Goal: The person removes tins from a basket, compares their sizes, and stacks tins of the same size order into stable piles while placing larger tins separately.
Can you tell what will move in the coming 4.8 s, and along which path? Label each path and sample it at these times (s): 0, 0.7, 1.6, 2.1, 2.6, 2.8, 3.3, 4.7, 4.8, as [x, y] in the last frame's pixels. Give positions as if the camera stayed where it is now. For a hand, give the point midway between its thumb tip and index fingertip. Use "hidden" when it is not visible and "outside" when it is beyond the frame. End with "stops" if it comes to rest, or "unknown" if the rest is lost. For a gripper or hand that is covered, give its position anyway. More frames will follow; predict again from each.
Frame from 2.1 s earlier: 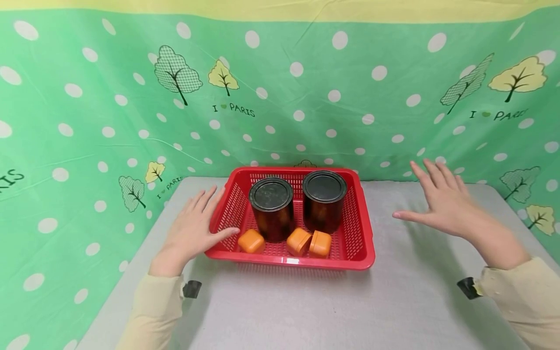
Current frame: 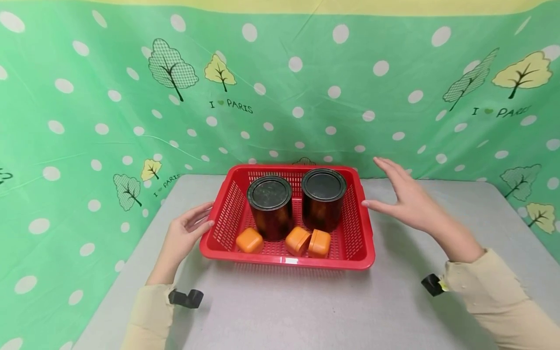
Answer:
large black cylindrical tin: [323, 199] [323, 199] [323, 199] [323, 199] [322, 199] [323, 199] [326, 194] [412, 172] [418, 174]
right hand: [367, 180] [349, 184] [335, 182] [331, 184] [328, 186] [328, 185] [336, 179] [437, 157] [443, 159]

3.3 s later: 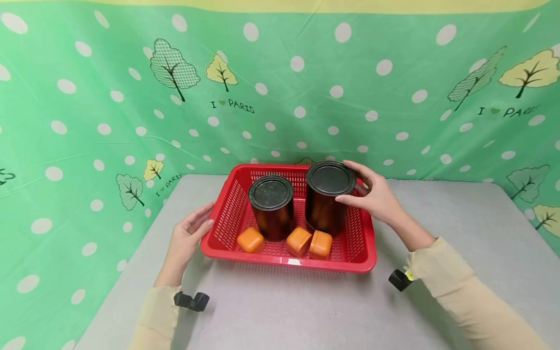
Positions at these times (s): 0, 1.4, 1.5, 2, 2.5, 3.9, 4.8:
large black cylindrical tin: [328, 195] [415, 173] [422, 175] [443, 180] [455, 186] [457, 191] [452, 191]
right hand: [338, 179] [441, 158] [448, 160] [470, 165] [484, 173] [485, 179] [498, 176]

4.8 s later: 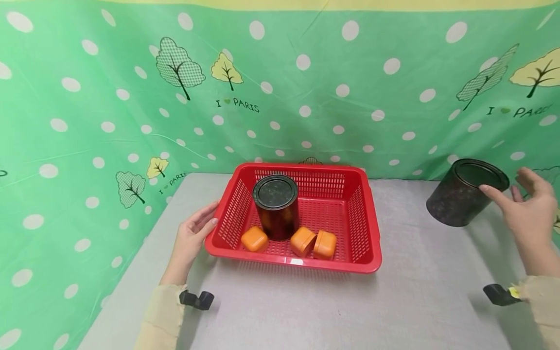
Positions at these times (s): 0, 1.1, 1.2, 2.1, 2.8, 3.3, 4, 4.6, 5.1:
right hand: [507, 177] [473, 169] [468, 167] [400, 167] [347, 169] [319, 180] [291, 189] [285, 192] [280, 193]

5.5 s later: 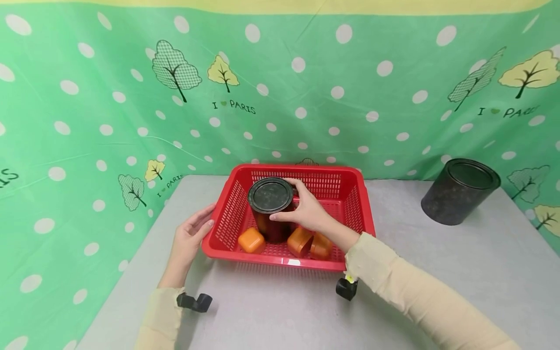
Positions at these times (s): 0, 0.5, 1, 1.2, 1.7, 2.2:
large black cylindrical tin: [273, 210] [273, 209] [274, 204] [274, 204] [289, 194] [325, 182]
right hand: [273, 197] [274, 196] [275, 191] [276, 189] [295, 179] [338, 167]

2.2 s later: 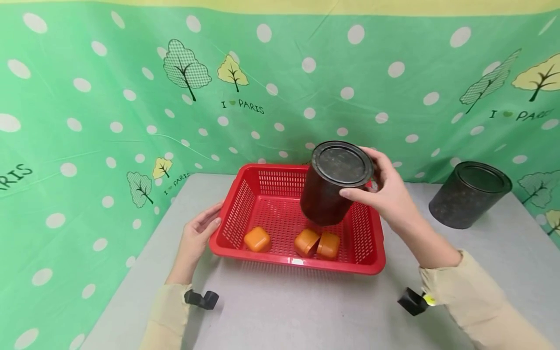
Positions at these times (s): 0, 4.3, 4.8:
large black cylindrical tin: [334, 183] hidden [497, 230]

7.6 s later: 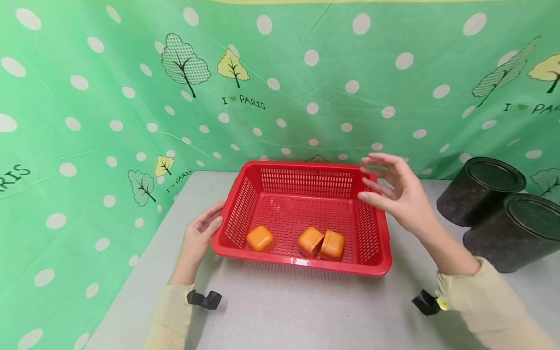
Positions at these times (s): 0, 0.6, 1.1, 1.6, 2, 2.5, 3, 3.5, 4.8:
right hand: [362, 174] [278, 145] [250, 196] [251, 228] [256, 235] [258, 238] [255, 235] [259, 239] [255, 235]

